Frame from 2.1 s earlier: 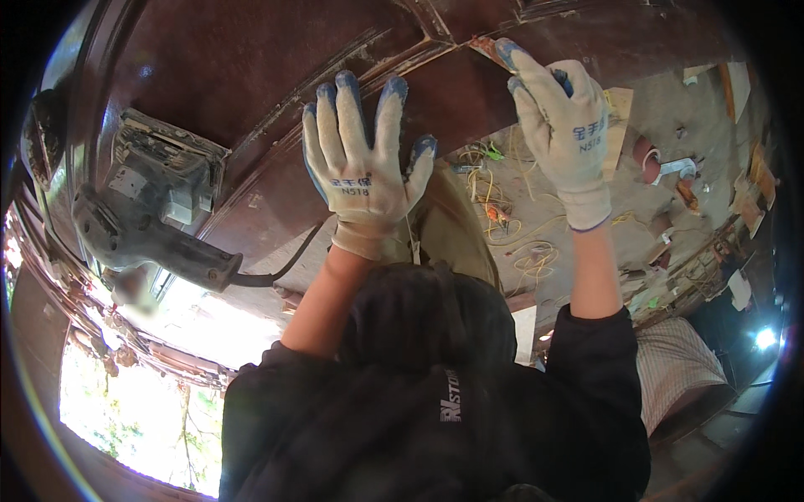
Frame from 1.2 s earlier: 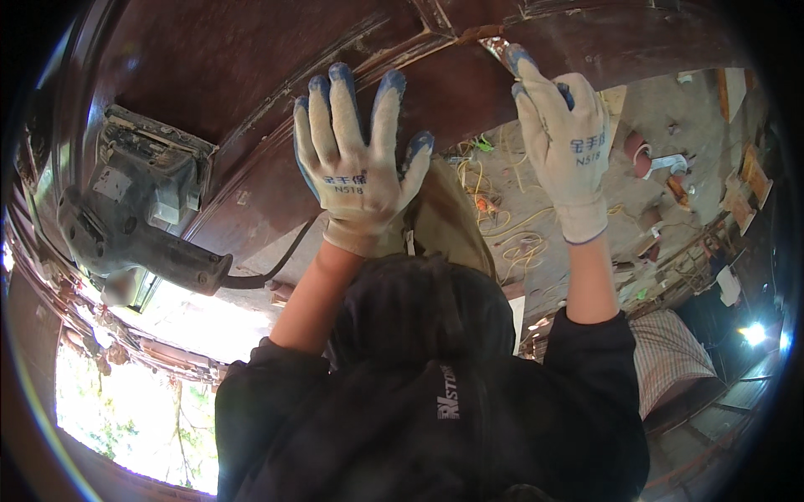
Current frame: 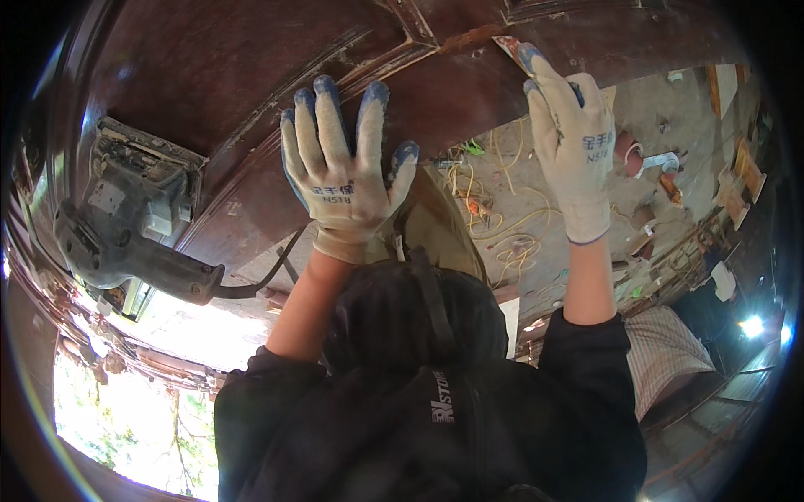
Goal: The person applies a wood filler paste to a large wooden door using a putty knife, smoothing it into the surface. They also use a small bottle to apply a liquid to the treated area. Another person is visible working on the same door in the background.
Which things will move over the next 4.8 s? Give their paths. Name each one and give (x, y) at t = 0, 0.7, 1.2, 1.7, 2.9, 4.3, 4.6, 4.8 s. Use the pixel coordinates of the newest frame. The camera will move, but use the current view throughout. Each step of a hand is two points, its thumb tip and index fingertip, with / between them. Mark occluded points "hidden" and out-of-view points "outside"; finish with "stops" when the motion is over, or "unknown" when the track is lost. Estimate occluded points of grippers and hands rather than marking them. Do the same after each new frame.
small putty knife: (510, 48) (509, 57) (490, 35) (482, 46) (617, 65) outside outside outside
left hand: (407, 144)/(378, 90) (407, 143)/(377, 88) (406, 141)/(376, 87) (408, 143)/(380, 88) (405, 144)/(378, 89) (424, 233)/(423, 213) (437, 117)/(452, 94) (505, 81)/(523, 60)
right hand: (528, 90)/(527, 60) (534, 92)/(532, 58) (515, 79)/(510, 47) (512, 82)/(507, 47) (620, 102)/(609, 73) (567, 17)/outside (546, 20)/outside (536, 23)/outside

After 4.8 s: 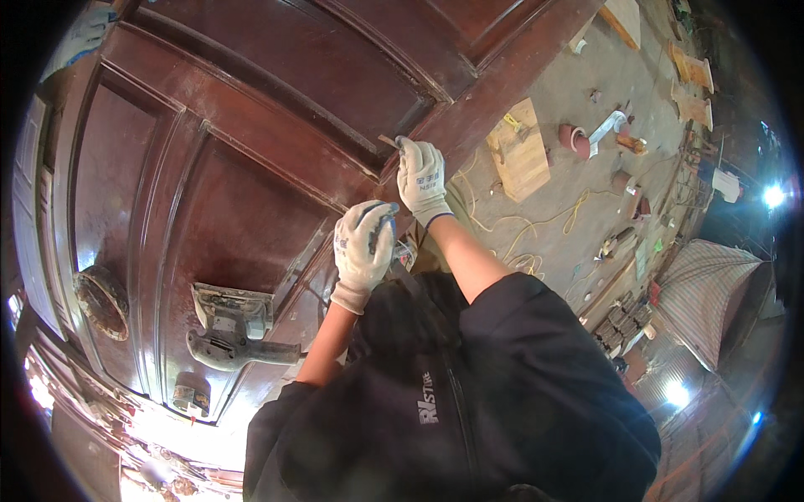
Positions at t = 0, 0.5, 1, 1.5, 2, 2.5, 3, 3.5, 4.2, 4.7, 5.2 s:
small putty knife: (391, 142) (374, 148) (480, 94) (475, 95) (457, 99) (464, 100) (467, 91) (468, 81) (460, 102) (472, 82) (486, 72)
left hand: (384, 224)/(388, 209) (351, 220)/(342, 209) (326, 282)/(324, 300) (329, 288)/(330, 306) (330, 289)/(331, 307) unknown
right hand: (402, 158)/(399, 138) (386, 162)/(384, 141) (493, 104)/(479, 96) (491, 104)/(483, 87) (474, 117)/(468, 102) (479, 115)/(471, 99) (484, 108)/(477, 93) (483, 100)/(477, 83) (476, 117)/(467, 101) (488, 99)/(480, 84) (495, 78)/(490, 59)

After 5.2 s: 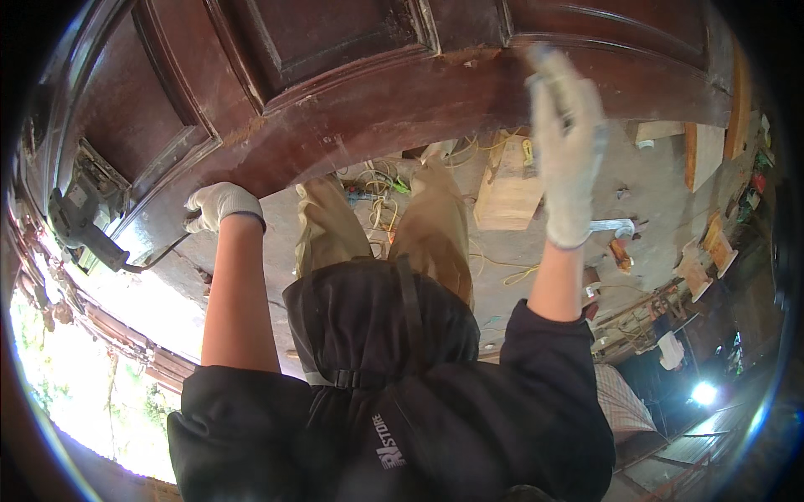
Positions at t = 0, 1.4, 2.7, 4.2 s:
small putty knife: (530, 55) (602, 10) outside (368, 111)
left hand: (190, 205)/(191, 223) (198, 199)/(196, 220) (234, 163)/(254, 145) (444, 203)/(454, 185)
right hand: (537, 72)/(550, 43) (590, 22)/(603, 8) outside/(489, 14) (374, 102)/(364, 87)

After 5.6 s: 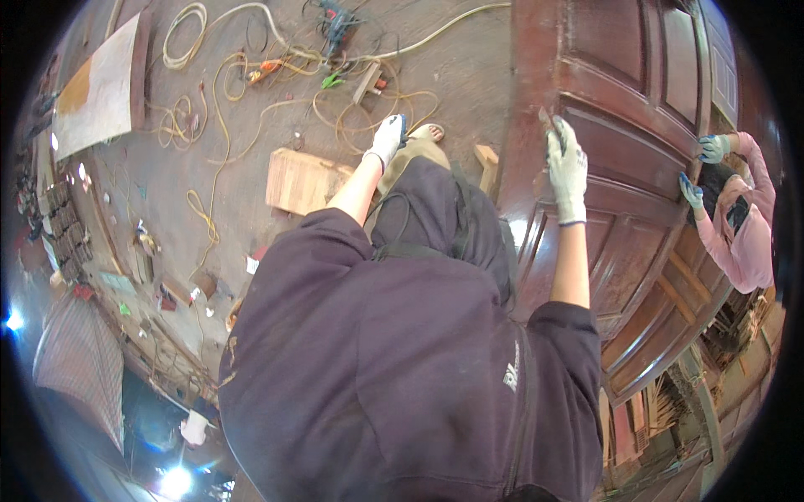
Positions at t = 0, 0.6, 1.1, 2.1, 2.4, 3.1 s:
small putty knife: (548, 123) (599, 110) (676, 5) (618, 74) (658, 86) (643, 57)
left hand: (401, 117)/(401, 124) outside outside outside stops
right hand: (547, 135)/(550, 124) (605, 120)/(605, 120) (667, 8)/(667, 10) (614, 84)/(620, 81) (658, 92)/(661, 87) (646, 64)/(648, 66)

